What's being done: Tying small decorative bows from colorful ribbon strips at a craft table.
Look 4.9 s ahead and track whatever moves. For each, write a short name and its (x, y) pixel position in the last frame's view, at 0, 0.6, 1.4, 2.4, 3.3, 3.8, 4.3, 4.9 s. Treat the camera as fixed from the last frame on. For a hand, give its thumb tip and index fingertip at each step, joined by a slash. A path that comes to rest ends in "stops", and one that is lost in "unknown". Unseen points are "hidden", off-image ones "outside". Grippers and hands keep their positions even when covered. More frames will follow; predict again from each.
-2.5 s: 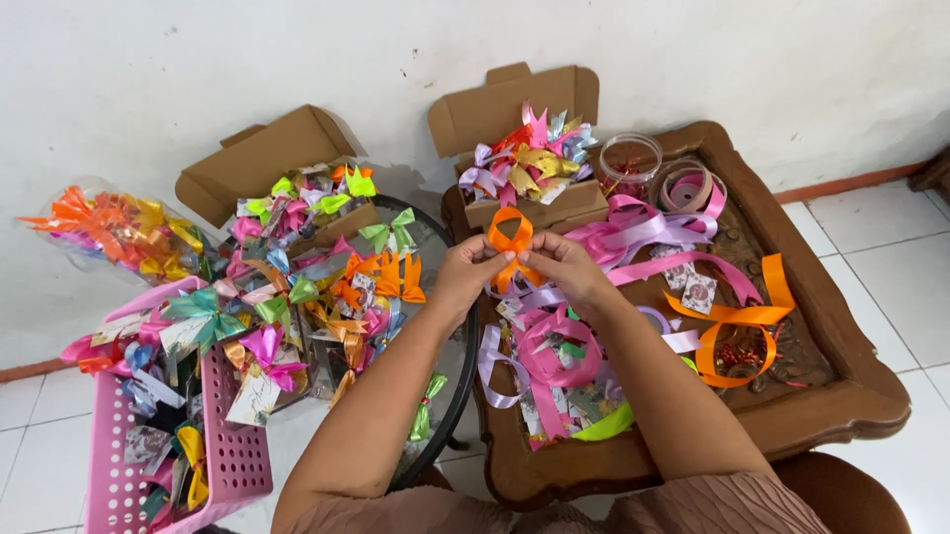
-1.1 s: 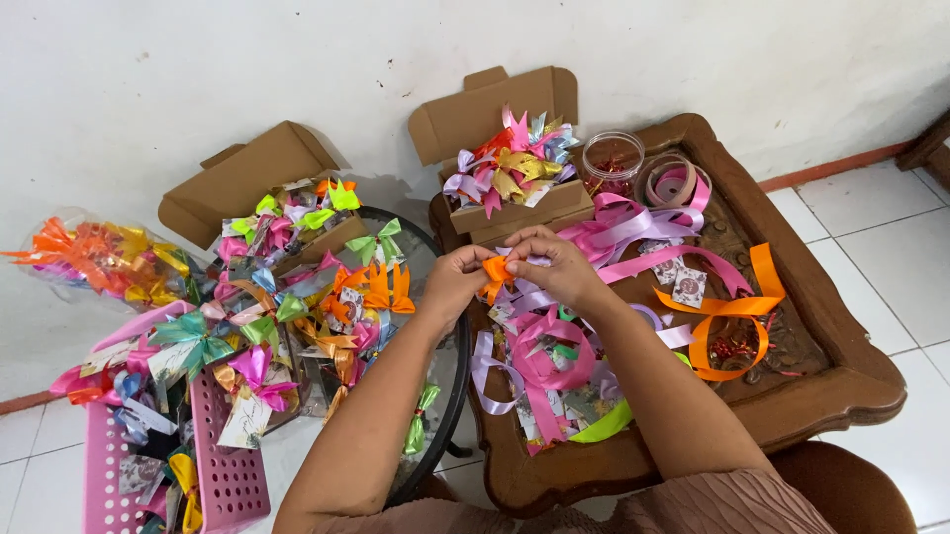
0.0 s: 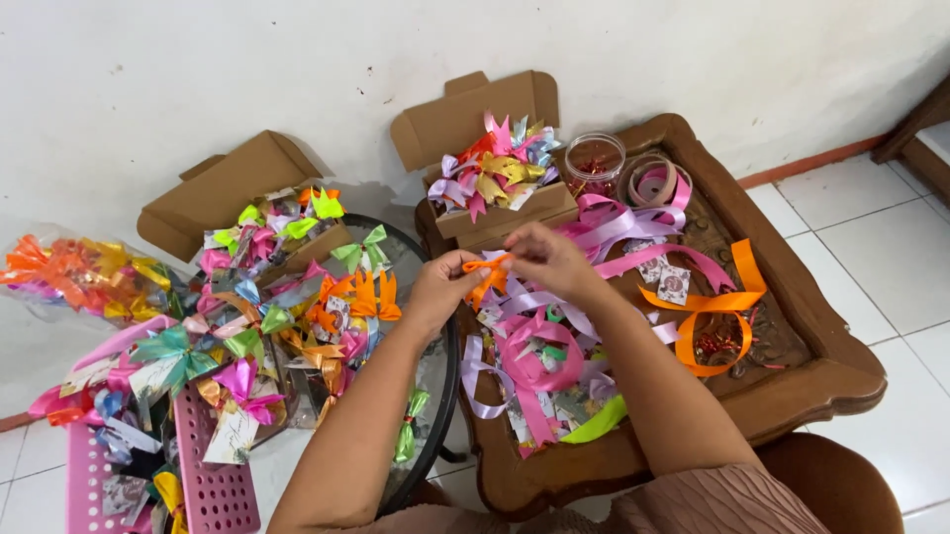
tangle of pink and lavender ribbons: (620, 227) (591, 234) (589, 233) (621, 226) (613, 234) stops
left hand: (490, 270)/(488, 264) (487, 268)/(486, 260) (487, 269)/(487, 262) (486, 269)/(485, 262) (478, 265)/(479, 261) (470, 275)/(484, 260) (472, 275)/(484, 257) (467, 263)/(472, 253)
right hand: (510, 268)/(509, 244) (632, 243)/(633, 236) (617, 218)/(620, 204) (556, 269)/(556, 262) (498, 261)/(496, 264) (489, 267)/(492, 274) (490, 267)/(492, 278) (481, 275)/(479, 276)

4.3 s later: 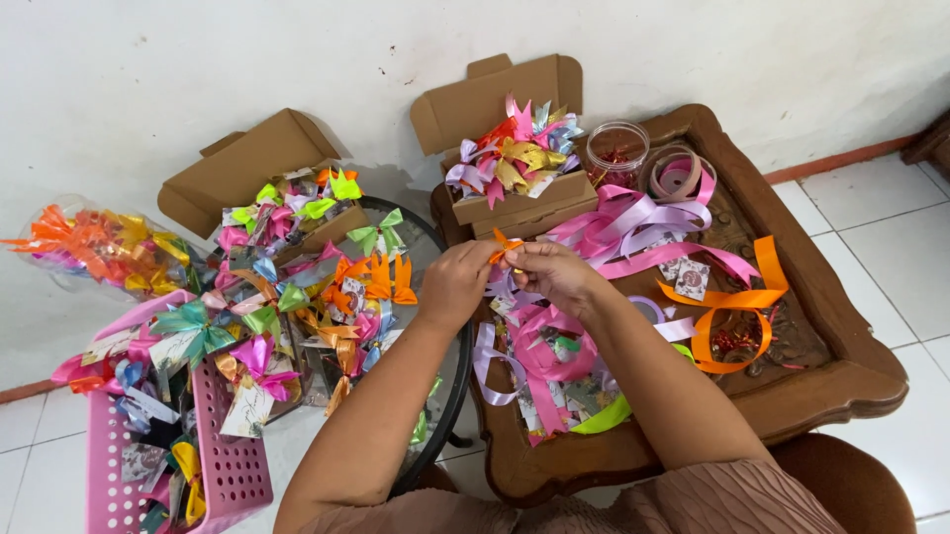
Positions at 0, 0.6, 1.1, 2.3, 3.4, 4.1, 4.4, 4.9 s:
short orange ribbon strip: (503, 246) (494, 243) (490, 241) (489, 238) (507, 258) (515, 262) (510, 258) (501, 251)
left hand: (487, 261)/(500, 243) (483, 249)/(488, 238) (479, 246)/(481, 234) (484, 236)/(479, 228) (502, 258)/(500, 247) (507, 264)/(507, 254) (505, 257)/(504, 248) (496, 250)/(496, 239)
right hand: (506, 253)/(508, 264) (497, 260)/(494, 262) (493, 261)/(490, 261) (490, 256)/(491, 254) (504, 265)/(505, 254) (516, 267)/(513, 257) (510, 275)/(510, 269) (513, 264)/(511, 225)

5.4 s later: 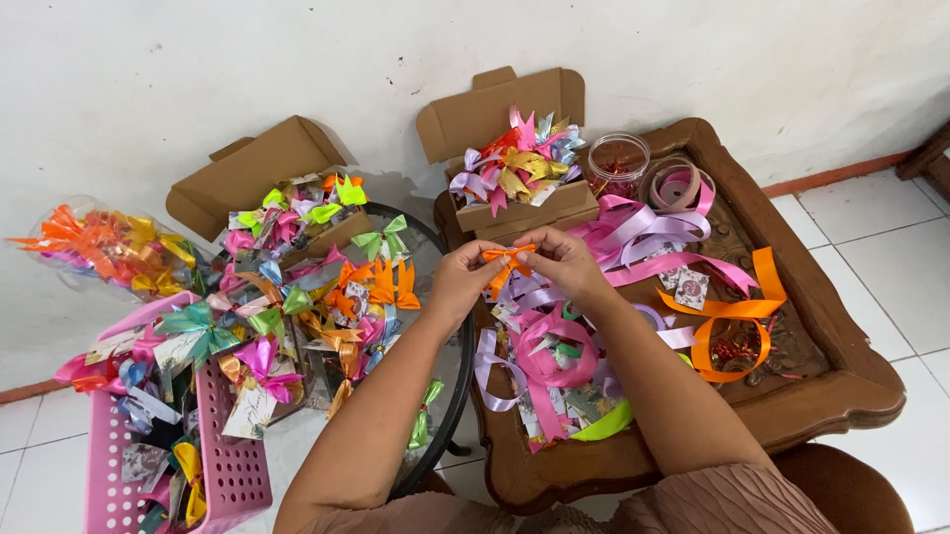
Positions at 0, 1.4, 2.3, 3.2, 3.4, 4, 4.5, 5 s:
short orange ribbon strip: (509, 258) (517, 266) (510, 273) (528, 266) (528, 253) (511, 244) (504, 246) (521, 248)
left hand: (508, 257)/(507, 247) (510, 260)/(511, 253) (518, 278)/(513, 278) (520, 272)/(518, 266) (513, 266)/(511, 259) (484, 247)/(484, 250) (479, 244)/(478, 251) (502, 267)/(494, 266)
right hand: (513, 256)/(512, 241) (514, 262)/(512, 245) (523, 257)/(516, 264) (547, 263)/(546, 261) (547, 242)/(544, 240) (539, 248)/(533, 249) (536, 264)/(530, 263) (528, 254)/(522, 245)

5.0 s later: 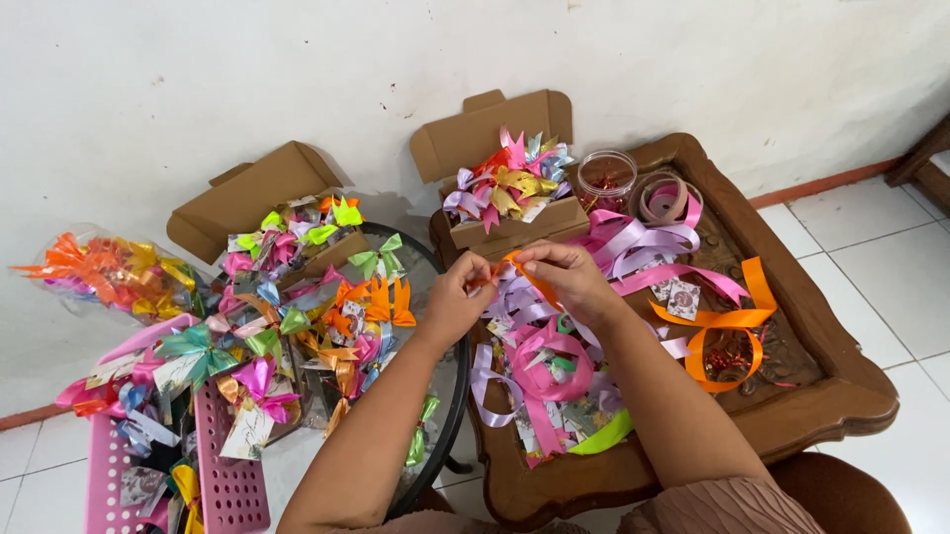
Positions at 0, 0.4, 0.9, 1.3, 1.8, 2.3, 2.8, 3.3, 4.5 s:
short orange ribbon strip: (512, 263) (508, 262) (518, 285) (518, 282) (511, 279) (505, 271) (507, 271) (502, 268) (497, 269)
left hand: (494, 282)/(486, 281) (505, 281)/(493, 269) (522, 306)/(510, 289) (524, 303)/(521, 294) (505, 280)/(500, 272) (499, 269)/(494, 264) (501, 272)/(496, 264) stops
right hand: (520, 268)/(514, 260) (524, 268)/(519, 258) (539, 265)/(536, 268) (527, 272)/(520, 254) (517, 293)/(517, 289) (503, 275)/(511, 267) (502, 268)/(511, 263) (503, 264)/(510, 260) (505, 274)/(506, 271)

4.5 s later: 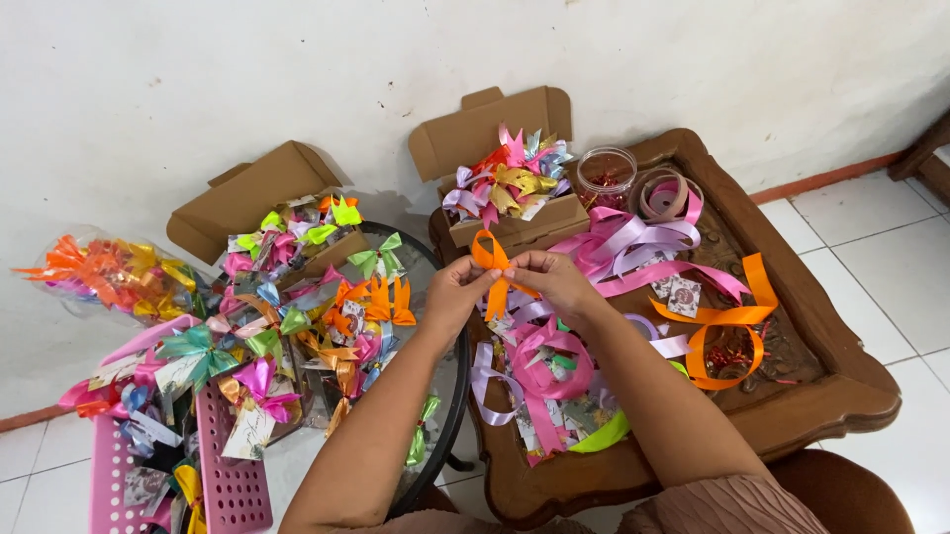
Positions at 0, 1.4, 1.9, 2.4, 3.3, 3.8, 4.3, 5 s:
short orange ribbon strip: (496, 268) (513, 296) (500, 289) (509, 294) (510, 287) (512, 283) (493, 268) (496, 271)
left hand: (499, 268)/(500, 269) (506, 295)/(506, 292) (496, 283)/(501, 275) (503, 286)/(504, 283) (508, 282)/(507, 287) (512, 287)/(511, 287) (497, 269)/(495, 278) (499, 268)/(495, 276)
right hand: (504, 273)/(505, 270) (515, 263)/(517, 270) (504, 284)/(507, 281) (519, 261)/(513, 258) (504, 275)/(503, 273) (503, 263)/(508, 274) (497, 283)/(503, 272) (501, 277)/(504, 272)

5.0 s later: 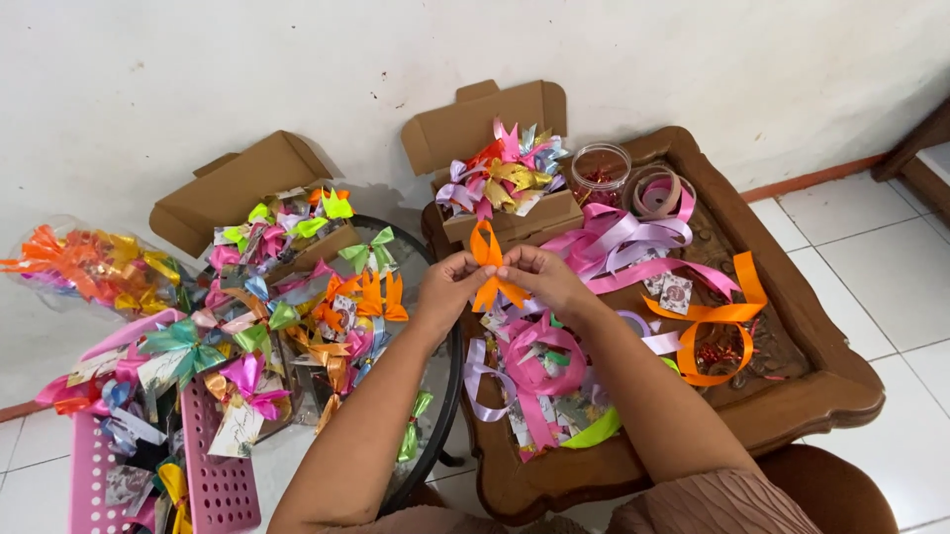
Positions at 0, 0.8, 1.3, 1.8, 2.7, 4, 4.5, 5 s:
left hand: (493, 264)/(490, 272) (494, 263)/(495, 272) (493, 271)/(494, 273) (493, 268)/(493, 268) (491, 271)/(491, 271) (500, 273)/(491, 271) (505, 277)/(499, 279) (501, 281)/(496, 280)
right hand: (496, 273)/(499, 268) (504, 274)/(503, 265) (500, 272)/(499, 263) (499, 272)/(503, 269) (506, 259)/(502, 254) (502, 275)/(501, 264) (509, 258)/(504, 260) (507, 260)/(507, 261)

